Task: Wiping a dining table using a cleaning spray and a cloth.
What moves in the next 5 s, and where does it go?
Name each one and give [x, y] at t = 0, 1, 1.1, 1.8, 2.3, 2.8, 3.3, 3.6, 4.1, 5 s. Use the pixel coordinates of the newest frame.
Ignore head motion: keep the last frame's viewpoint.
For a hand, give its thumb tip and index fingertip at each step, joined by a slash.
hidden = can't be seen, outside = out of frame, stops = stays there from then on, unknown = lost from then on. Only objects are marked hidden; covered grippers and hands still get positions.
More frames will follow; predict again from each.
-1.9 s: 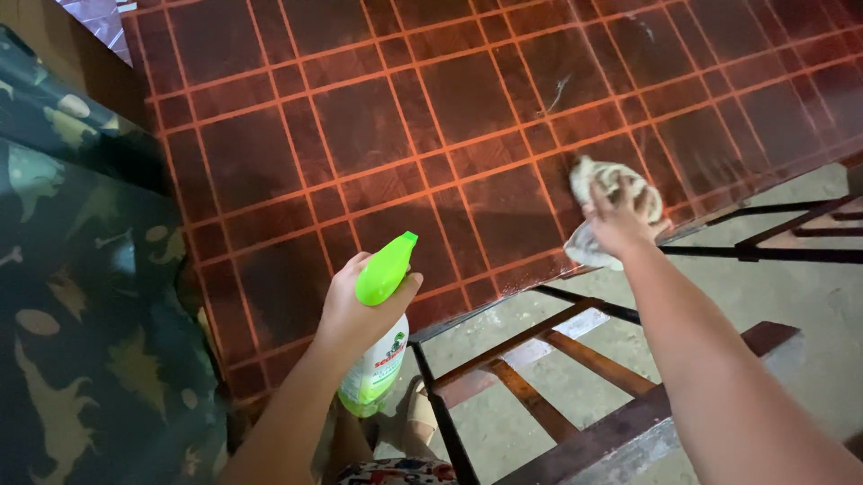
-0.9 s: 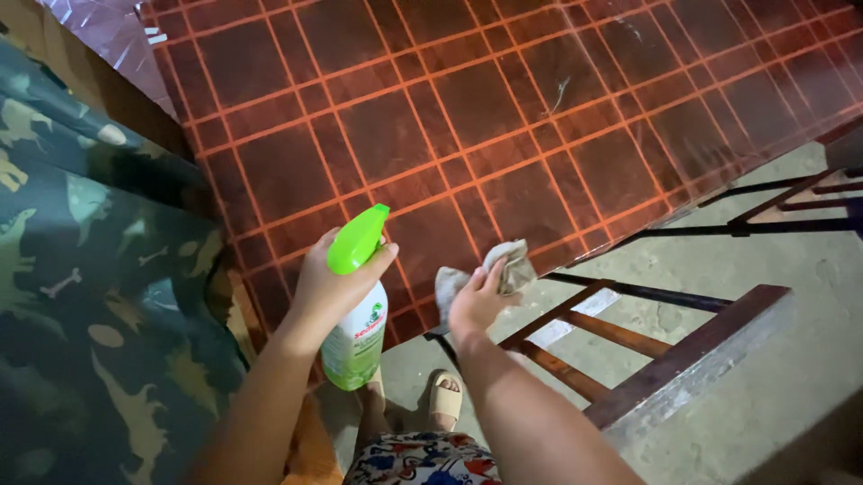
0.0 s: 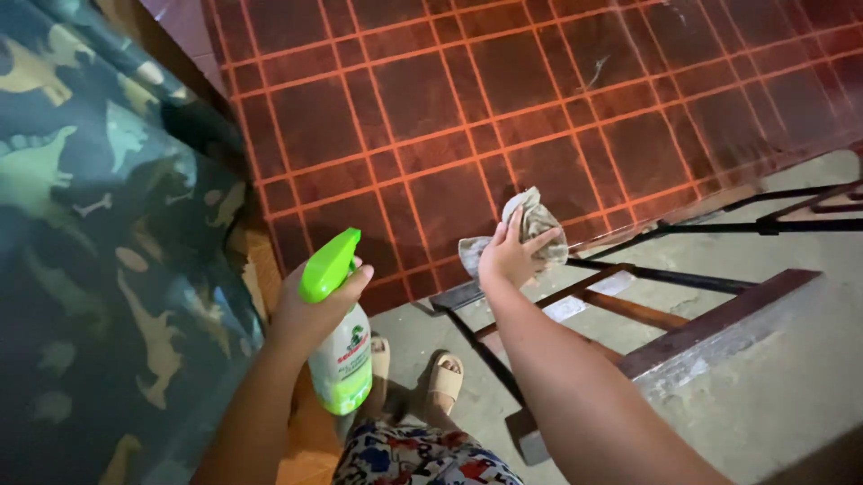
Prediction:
green and white spray bottle: [338, 327] [282, 350] [278, 350] [250, 337] [245, 313] [243, 225] [203, 141] [174, 85] [168, 54] outside
off-white wiping cloth: [519, 236] [396, 291] [413, 286] [346, 297] [336, 272] [336, 227] [301, 137] [273, 65] outside outside
left hand: [366, 271]/[357, 269] [324, 302]/[315, 297] [322, 302]/[313, 297] [291, 290]/[283, 279] [278, 259]/[271, 250] [258, 164]/[246, 166] [214, 87]/[204, 92] [187, 34]/[178, 40] [179, 12]/[171, 13] outside
right hand: [502, 221]/[523, 204] [392, 278]/[428, 272] [416, 272]/[452, 269] [303, 311]/[318, 275] [305, 319]/[275, 271] [296, 261]/[282, 233] [257, 160]/[248, 143] [227, 84]/[221, 64] outside outside

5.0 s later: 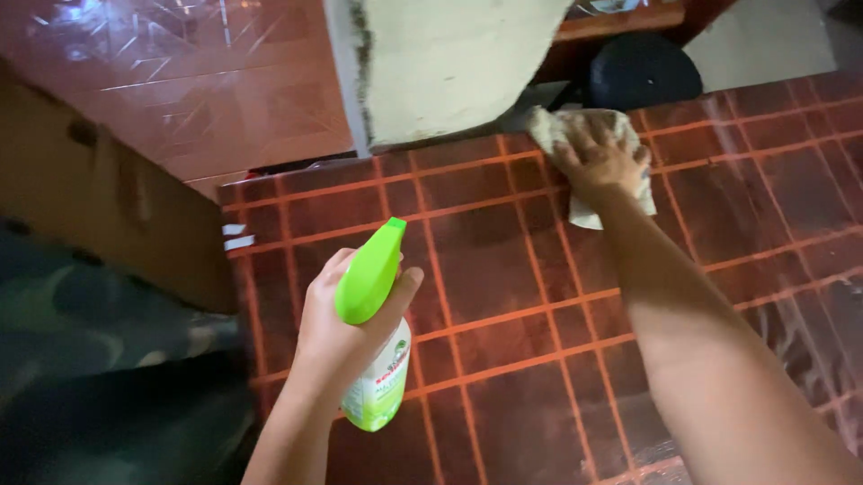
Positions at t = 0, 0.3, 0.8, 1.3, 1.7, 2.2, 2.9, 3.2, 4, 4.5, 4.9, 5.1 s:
green and white spray bottle: [376, 330] [431, 303] [449, 260] [307, 309] [292, 415] outside outside outside outside outside [708, 412] [691, 374]
off-white wiping cloth: [596, 162] [703, 183] [662, 227] [406, 316] [417, 357] [719, 454] outside outside [772, 445] [723, 360] [671, 239] [657, 191]
left hand: [415, 279]/[399, 265] [478, 259]/[455, 239] [496, 212]/[468, 186] [365, 261]/[330, 222] [358, 366]/[335, 311] outside/[486, 457] outside outside outside [826, 450]/[801, 410] [756, 354]/[722, 335] [731, 320]/[705, 306]
right hand: [560, 150]/[576, 121] [673, 165]/[692, 142] [635, 209]/[653, 187] [354, 321]/[355, 280] [367, 370]/[368, 332] [682, 432]/[697, 395] outside/[798, 479] outside/[802, 471] [735, 457]/[716, 409] [680, 365]/[671, 322] [635, 241]/[631, 206] [621, 196]/[615, 162]

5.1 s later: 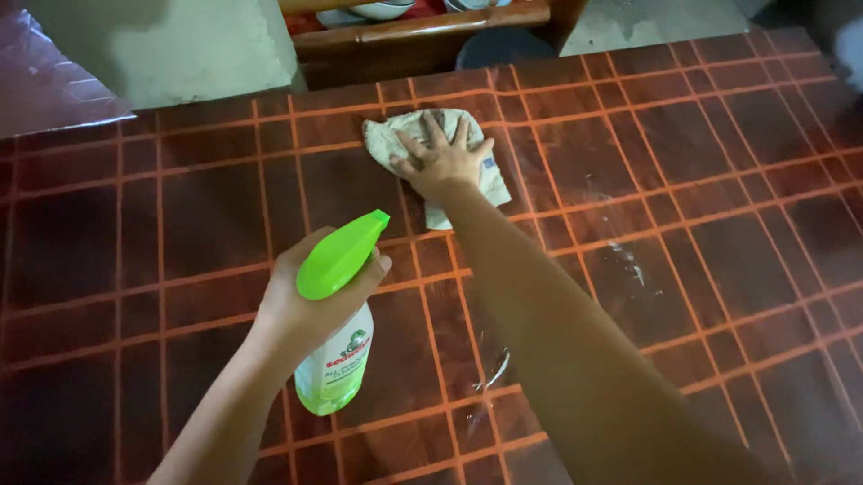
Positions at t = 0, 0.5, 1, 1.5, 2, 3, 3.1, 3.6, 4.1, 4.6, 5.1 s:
green and white spray bottle: [336, 318] [389, 368] outside outside [743, 476] [774, 337] [774, 341] outside outside [859, 479] outside
off-white wiping cloth: [440, 162] [507, 224] [590, 374] [678, 421] [856, 379] [694, 276] [705, 277] outside outside [846, 407] [730, 465]
left hand: [383, 263]/[372, 253] [445, 303]/[426, 276] [632, 413]/[595, 378] [780, 469]/[739, 432] [817, 417]/[765, 400] [832, 298]/[805, 274] [833, 306]/[807, 281] outside outside outside outside/[819, 480]
right hand: [395, 164]/[399, 134] [465, 226]/[469, 192] [551, 388]/[536, 345] [638, 453]/[619, 409] [818, 364]/[830, 336] [667, 287]/[654, 246] [681, 297]/[672, 285] outside outside outside/[829, 412] [764, 444]/[730, 482]

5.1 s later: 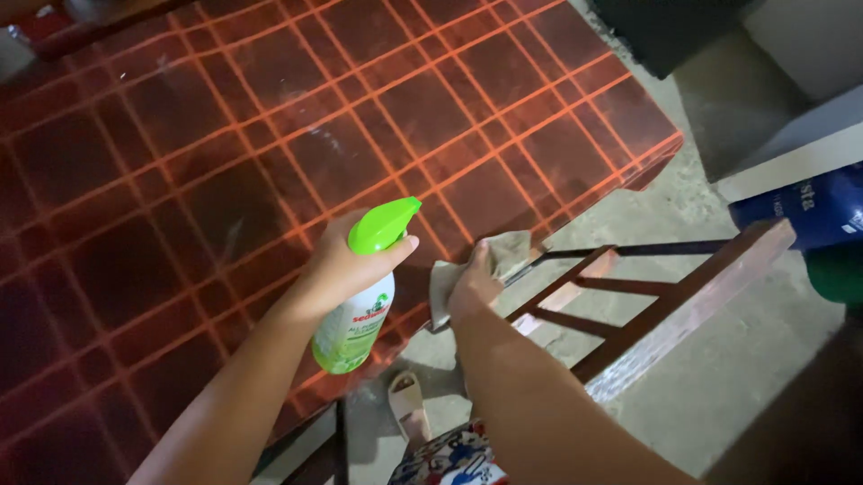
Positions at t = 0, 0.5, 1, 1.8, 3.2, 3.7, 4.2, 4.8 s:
green and white spray bottle: [360, 290] [320, 333] [408, 272] [551, 152] [594, 43] outside outside outside
off-white wiping cloth: [479, 269] [410, 320] [517, 238] [639, 153] [559, 62] [514, 6] outside outside
left hand: [411, 239]/[399, 231] [371, 278]/[361, 272] [451, 224]/[441, 221] [575, 110]/[565, 116] [591, 5]/[578, 14] outside outside outside
right hand: [482, 242]/[494, 284] [388, 303]/[421, 320] [514, 213]/[541, 239] [640, 128]/[669, 145] [541, 50]/[555, 54] outside outside outside

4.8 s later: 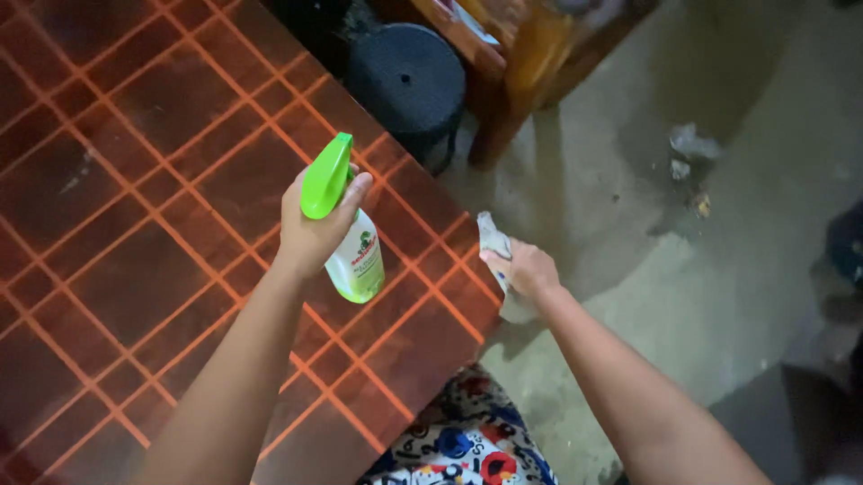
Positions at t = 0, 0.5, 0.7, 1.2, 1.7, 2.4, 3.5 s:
green and white spray bottle: [345, 225] [341, 179] [342, 150] [323, 107] [305, 177] [344, 428] outside
off-white wiping cloth: [502, 265] [462, 206] [429, 170] [344, 64] [381, 96] [499, 215] outside
left hand: [367, 180]/[353, 173] [355, 129]/[343, 128] [351, 101]/[335, 101] [329, 62]/[315, 66] [306, 129]/[292, 129] [331, 375]/[310, 368] outside
right hand: [484, 254]/[504, 253] [430, 194]/[460, 188] [395, 153]/[427, 147] [315, 53]/[348, 48] [348, 89]/[375, 78] [467, 205]/[487, 195] outside

